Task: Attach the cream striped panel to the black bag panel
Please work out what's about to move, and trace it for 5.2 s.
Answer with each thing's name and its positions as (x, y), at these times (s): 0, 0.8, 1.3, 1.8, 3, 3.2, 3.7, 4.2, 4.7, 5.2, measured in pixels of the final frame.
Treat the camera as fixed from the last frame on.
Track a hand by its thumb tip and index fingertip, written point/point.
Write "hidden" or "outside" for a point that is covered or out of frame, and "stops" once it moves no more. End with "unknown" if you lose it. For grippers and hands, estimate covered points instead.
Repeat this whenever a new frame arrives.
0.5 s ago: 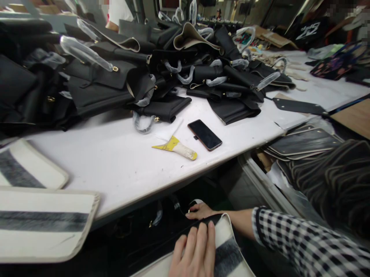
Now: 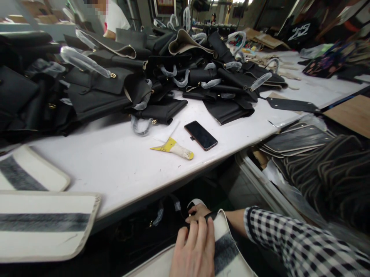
cream striped panel on black bag: (197, 265) outside outside (181, 272) outside outside outside outside outside outside
left hand: (211, 240)/(210, 219) (208, 266)/(210, 240) (122, 238)/(129, 237) (142, 230)/(144, 231) outside/(138, 264) outside/(136, 266) outside/(134, 268) outside/(136, 266) stops

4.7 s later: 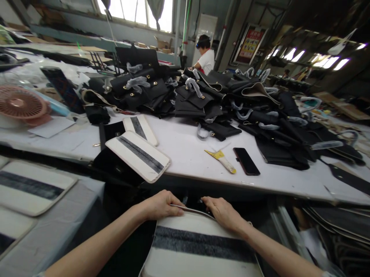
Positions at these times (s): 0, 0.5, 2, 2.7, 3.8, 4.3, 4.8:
cream striped panel on black bag: (201, 245) (199, 246) (192, 244) (189, 245) (183, 244) (178, 243) (190, 244)
left hand: (183, 214)/(187, 212) (181, 216)/(187, 212) (182, 215)/(186, 212) (169, 210)/(176, 206) unknown
right hand: (205, 197)/(201, 207) (198, 202)/(193, 202) (181, 203)/(174, 201) (177, 201)/(172, 201) (167, 202)/(163, 204) (164, 203)/(157, 207) (165, 207)/(159, 205)

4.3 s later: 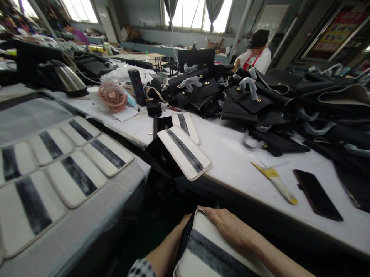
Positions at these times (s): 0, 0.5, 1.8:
cream striped panel on black bag: (219, 259) (226, 265) outside
right hand: (207, 208)/(196, 208) (207, 212)/(198, 206) (230, 220)/(216, 222)

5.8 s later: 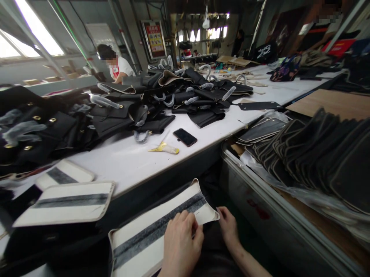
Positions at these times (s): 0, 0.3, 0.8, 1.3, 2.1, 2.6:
left hand: (195, 225)/(197, 233) (194, 227)/(196, 234) (196, 227)/(197, 234) (181, 250)/(184, 247) (174, 248)/(178, 243) (153, 263)/(156, 271)
right hand: (216, 209)/(216, 214) (223, 263)/(210, 246) (213, 250)/(203, 229) (206, 249)/(198, 229) (191, 259)/(182, 243) (186, 264)/(176, 250)

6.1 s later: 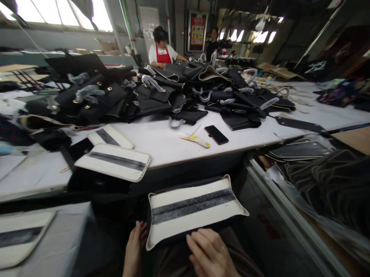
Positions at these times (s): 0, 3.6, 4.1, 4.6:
cream striped panel on black bag: (194, 206) hidden (210, 202) (212, 200)
yellow scraper tool with taped handle: (195, 140) (195, 140) (203, 142) (283, 232)
right hand: (197, 254)/(189, 240) (222, 156)/(222, 161) (203, 144)/(202, 142) (276, 217)/(278, 230)

